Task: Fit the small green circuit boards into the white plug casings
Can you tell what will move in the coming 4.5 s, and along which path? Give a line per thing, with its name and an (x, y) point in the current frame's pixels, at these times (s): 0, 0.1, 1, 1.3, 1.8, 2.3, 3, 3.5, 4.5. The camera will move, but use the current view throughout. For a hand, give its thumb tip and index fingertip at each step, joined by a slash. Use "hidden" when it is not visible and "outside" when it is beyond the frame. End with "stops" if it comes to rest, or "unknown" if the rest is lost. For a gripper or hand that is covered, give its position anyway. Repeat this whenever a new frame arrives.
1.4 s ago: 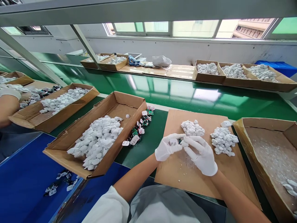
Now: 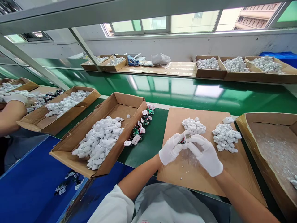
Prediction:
small green circuit board with white plug parts: (184, 139) (183, 139) (182, 136) (183, 137) (177, 135) (176, 137) (181, 136) stops
right hand: (188, 143)/(185, 143) (188, 143)/(185, 142) (184, 142)/(184, 139) (183, 142)/(183, 141) (185, 143)/(183, 137) (184, 146)/(179, 138) (184, 142)/(180, 138) (182, 144)/(179, 138) (183, 144)/(182, 139)

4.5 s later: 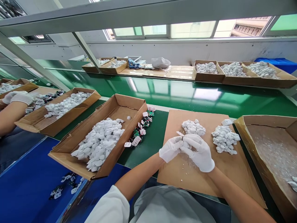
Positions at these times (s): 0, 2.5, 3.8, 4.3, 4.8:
small green circuit board with white plug parts: (181, 138) (171, 108) stops
right hand: (183, 145)/(183, 141) (200, 103)/(200, 101) (202, 135)/(199, 125) (199, 136)/(198, 125) (229, 130)/(224, 125)

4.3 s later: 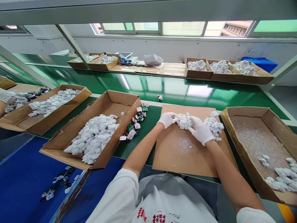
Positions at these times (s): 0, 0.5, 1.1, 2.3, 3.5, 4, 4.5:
small green circuit board with white plug parts: (131, 133) (131, 133) (131, 133) (135, 130) (174, 148) (178, 148) (177, 146)
left hand: (178, 120)/(178, 117) (170, 109)/(169, 108) (163, 133)/(163, 130) (135, 133)/(136, 129) (179, 153)/(179, 144) (178, 148)/(181, 141) (178, 151)/(177, 142)
right hand: (189, 127)/(189, 117) (214, 120)/(211, 116) (222, 129)/(219, 126) (181, 154)/(178, 150) (180, 153)/(177, 150) (183, 151)/(181, 146) (178, 149)/(179, 145)

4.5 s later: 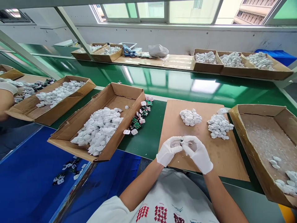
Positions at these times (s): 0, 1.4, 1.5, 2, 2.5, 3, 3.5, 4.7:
small green circuit board with white plug parts: (182, 142) (176, 141) (176, 142) (178, 141) (175, 143) (177, 144) (174, 138) (173, 145)
left hand: (183, 147)/(182, 138) (178, 144)/(179, 136) (176, 144)/(178, 136) (177, 144)/(178, 133) (173, 139)/(177, 137) (180, 145)/(177, 130) (177, 141)/(180, 136) (177, 146)/(178, 137)
right hand: (183, 145)/(184, 142) (182, 147)/(180, 144) (181, 147)/(178, 144) (179, 146)/(178, 138) (182, 146)/(177, 142) (178, 149)/(175, 143) (179, 146)/(178, 138) (180, 148)/(175, 143)

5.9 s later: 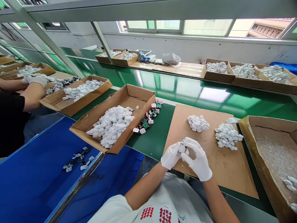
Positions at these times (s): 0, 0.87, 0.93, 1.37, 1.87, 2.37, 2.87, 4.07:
left hand: (181, 142)/(182, 153) (185, 146)/(187, 151) (186, 147)/(186, 151) (186, 146)/(187, 152) (184, 147)/(188, 154) (187, 150)/(185, 156) (185, 146)/(185, 138) (184, 147)/(186, 156)

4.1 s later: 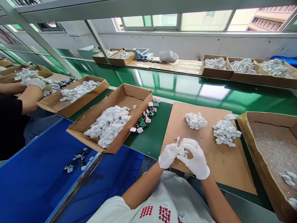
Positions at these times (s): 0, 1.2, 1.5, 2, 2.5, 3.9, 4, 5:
small white plug casing: hidden hidden hidden (182, 153) (180, 151) (176, 148) (178, 148) (181, 149)
left hand: (180, 145)/(183, 154) (180, 147)/(184, 155) (182, 152)/(187, 156) (181, 149)/(184, 158) (177, 143)/(185, 157) (175, 140)/(181, 148) (176, 140)/(184, 148) (178, 144)/(185, 159)

